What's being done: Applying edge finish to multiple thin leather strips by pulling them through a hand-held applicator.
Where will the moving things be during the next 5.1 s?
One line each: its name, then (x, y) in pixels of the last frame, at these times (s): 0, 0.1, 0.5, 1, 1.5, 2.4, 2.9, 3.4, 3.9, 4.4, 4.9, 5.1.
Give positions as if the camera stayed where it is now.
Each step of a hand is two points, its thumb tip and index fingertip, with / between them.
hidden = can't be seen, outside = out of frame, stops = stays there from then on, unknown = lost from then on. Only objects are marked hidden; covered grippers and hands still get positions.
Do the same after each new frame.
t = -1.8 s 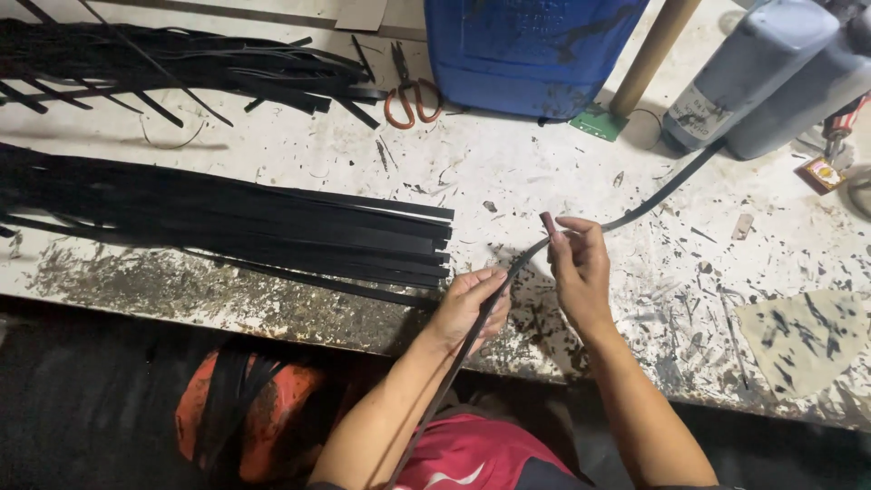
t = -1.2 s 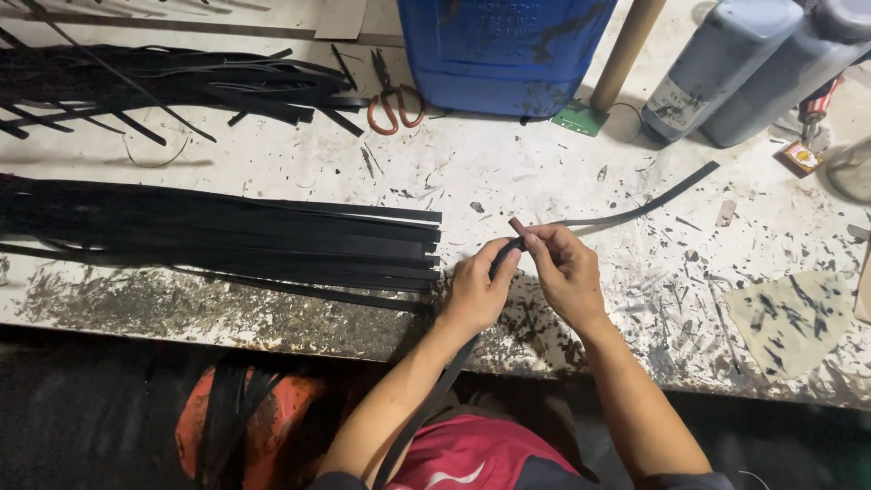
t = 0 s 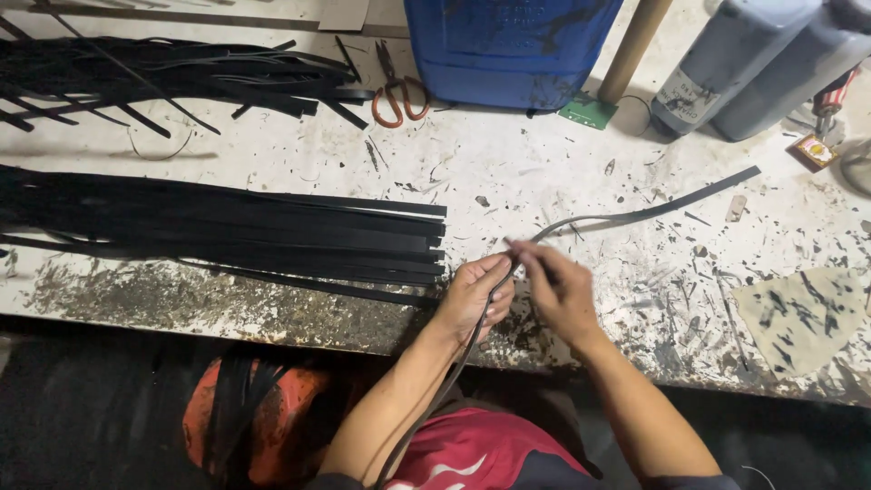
long black leather strip: (514, 261) (520, 258) (514, 262) (512, 259) (503, 266) (503, 269) (517, 258) (514, 263) (524, 248) (530, 248) (534, 234) (537, 239)
small maroon edge applicator: (516, 249) (539, 223) (507, 251) (515, 244) (495, 248) (505, 253) (516, 241) (469, 309) (500, 260) (484, 292) (514, 246) (508, 247)
left hand: (509, 260)/(523, 256) (509, 263)/(524, 254) (508, 267)/(522, 264) (505, 265)/(520, 260) (502, 258)/(512, 264) (490, 272)/(508, 256) (488, 287)/(506, 274) (483, 287)/(501, 271) (489, 279)/(506, 275) (492, 285)/(508, 268) (494, 288)/(511, 277) (489, 286)/(504, 274)
right hand: (526, 251)/(514, 245) (531, 241)/(521, 238) (518, 249)/(508, 241) (511, 256)/(498, 250) (504, 253)/(492, 242) (509, 277)/(492, 265) (519, 248)/(508, 244) (497, 312)/(483, 300) (505, 271)/(491, 262) (499, 288)/(490, 283) (510, 263)/(499, 254) (506, 265)/(494, 256)

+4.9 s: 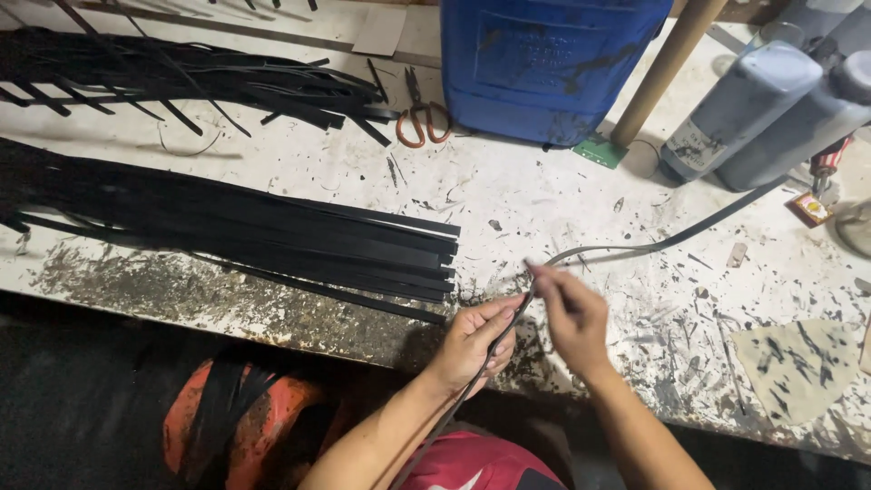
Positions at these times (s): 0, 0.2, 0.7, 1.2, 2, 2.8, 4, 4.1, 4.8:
long black leather strip: (553, 260) (555, 266) (555, 248) (553, 265) (531, 286) (542, 268) (622, 219) (618, 221) (596, 220)
small maroon edge applicator: (533, 269) (528, 270) (528, 260) (497, 314) (538, 270) (525, 274) (578, 237) (572, 237) (519, 271)
left hand: (510, 309)/(526, 300) (505, 307)/(520, 296) (495, 316)/(514, 300) (496, 324)/(513, 298) (509, 325)/(529, 293) (513, 308)/(530, 290) (503, 314)/(517, 298) (499, 313)/(513, 297) (483, 320)/(499, 306)
right hand: (528, 285)/(518, 276) (525, 287)/(514, 277) (527, 274)/(517, 270) (519, 312)/(506, 301) (543, 292)/(532, 271) (537, 295)/(530, 272) (577, 255)/(569, 240) (574, 257)/(566, 240) (536, 280)/(527, 267)

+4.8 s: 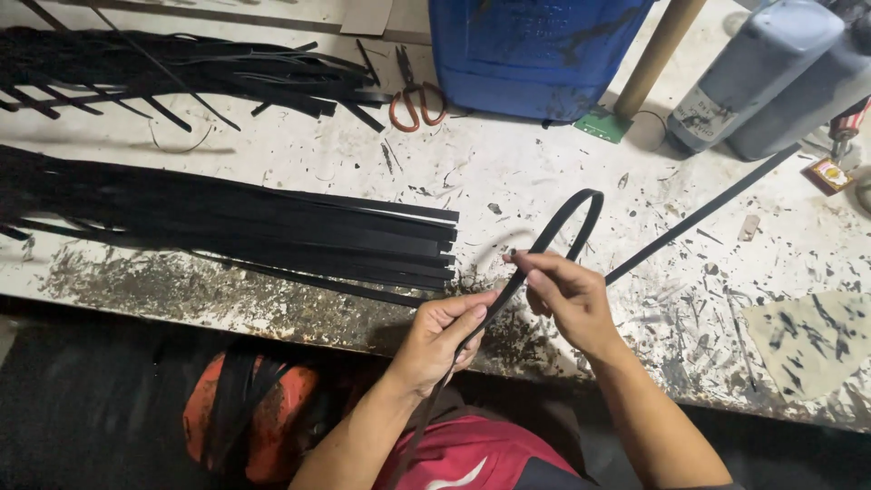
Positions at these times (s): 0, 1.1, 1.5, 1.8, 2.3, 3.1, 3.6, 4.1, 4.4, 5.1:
long black leather strip: (596, 201) (630, 208) (556, 211) (540, 236) (534, 239) (539, 237) (537, 239) (551, 234) stops
small maroon edge applicator: (517, 259) (559, 223) (505, 259) (486, 274) (478, 261) (442, 276) (439, 294) (441, 305) (453, 305) (480, 265)
left hand: (482, 311)/(498, 295) (476, 302)/(495, 285) (475, 305)/(489, 288) (472, 311)/(484, 307) (456, 320)/(468, 310) (447, 308)/(459, 301) (457, 302)/(462, 306) (458, 303)/(471, 294) (462, 305)/(476, 293) (466, 303)/(480, 297)
right hand: (535, 267)/(525, 254) (566, 237)/(558, 225) (509, 270)/(499, 259) (487, 303)/(472, 281) (487, 294)/(468, 274) (449, 295)/(433, 280) (449, 297)/(435, 282) (453, 301)/(440, 288) (470, 306)/(459, 287) (483, 289)/(468, 274)

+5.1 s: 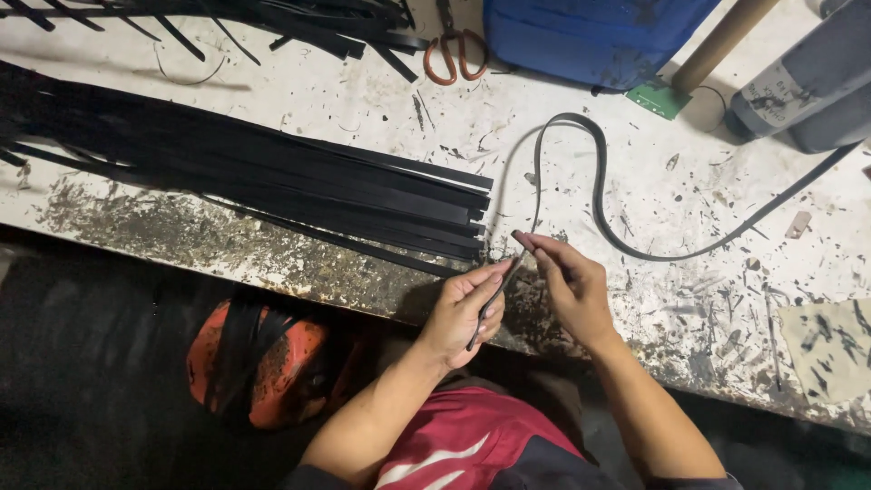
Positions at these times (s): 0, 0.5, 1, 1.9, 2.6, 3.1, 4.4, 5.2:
small maroon edge applicator: (524, 241) (517, 245) (522, 238) (503, 272) (515, 264) (530, 240) (496, 266) (540, 282)
left hand: (500, 279)/(515, 273) (503, 276)/(520, 264) (503, 267)/(513, 275) (504, 264)/(510, 280) (502, 274)/(513, 289) (497, 285)/(503, 304) (502, 293)/(501, 296) (516, 330)/(520, 317)
right hand: (525, 267)/(511, 250) (525, 265)/(507, 246) (530, 246)/(513, 235) (516, 289)/(504, 268) (525, 286)/(508, 268) (531, 265)/(517, 250) (504, 277)/(493, 262) (518, 285)/(535, 260)

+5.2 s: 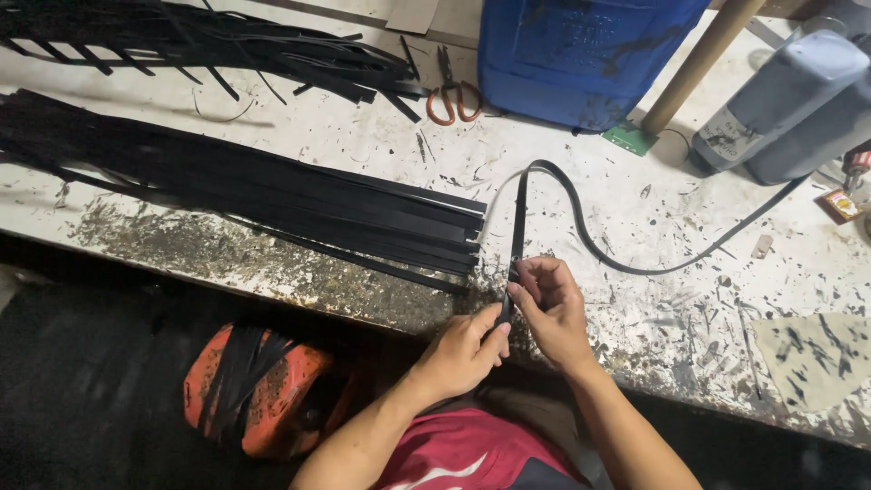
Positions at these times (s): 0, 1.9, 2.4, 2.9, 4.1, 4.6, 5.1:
long black leather strip: (582, 231) outside (350, 447) (448, 455) (543, 241) (544, 249) (555, 250)
small maroon edge applicator: (528, 283) (535, 451) (567, 291) (531, 252) (588, 94) (606, 88) (584, 104)
right hand: (508, 286)/(523, 263) (532, 473)/(526, 439) (563, 305)/(559, 300) (522, 271)/(530, 266) (583, 111)/(585, 81) (612, 104)/(612, 96) (598, 107)/(597, 96)

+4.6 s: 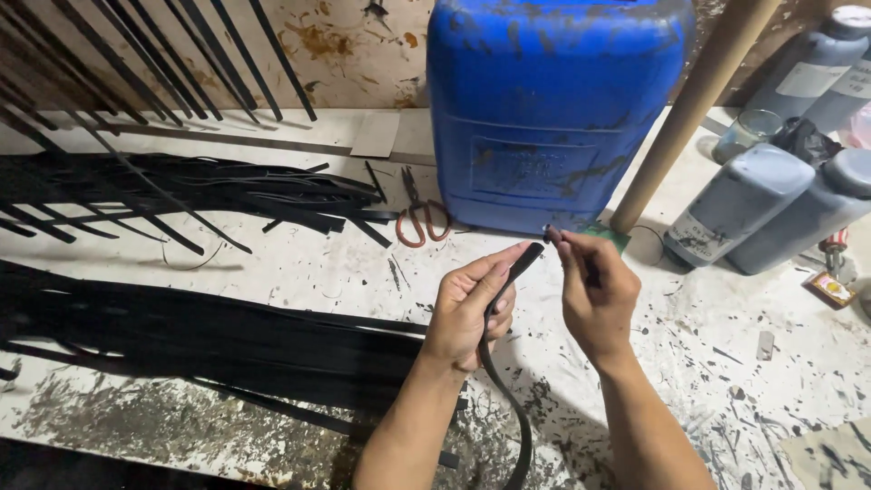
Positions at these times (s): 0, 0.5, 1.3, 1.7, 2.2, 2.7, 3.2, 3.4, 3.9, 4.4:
small maroon edge applicator: (554, 235) (535, 251) (517, 261) (526, 257) (566, 222) (596, 225) (550, 236) (550, 236) (531, 246) (543, 240)
left hand: (505, 266)/(524, 246) (509, 265)/(530, 248) (497, 260)/(519, 243) (509, 267)/(529, 248) (506, 263)/(527, 244) (527, 274)/(547, 262) (511, 263)/(528, 250) (508, 262)/(524, 249) (507, 263)/(524, 250) (516, 262)/(532, 251)
right hand: (563, 250)/(561, 243) (550, 252)/(546, 244) (529, 266)/(517, 254) (537, 268)/(523, 256) (571, 234)/(566, 215) (588, 229)/(588, 223) (547, 262)/(535, 239) (554, 257)/(542, 237) (545, 257)/(531, 242) (556, 249)/(547, 227)

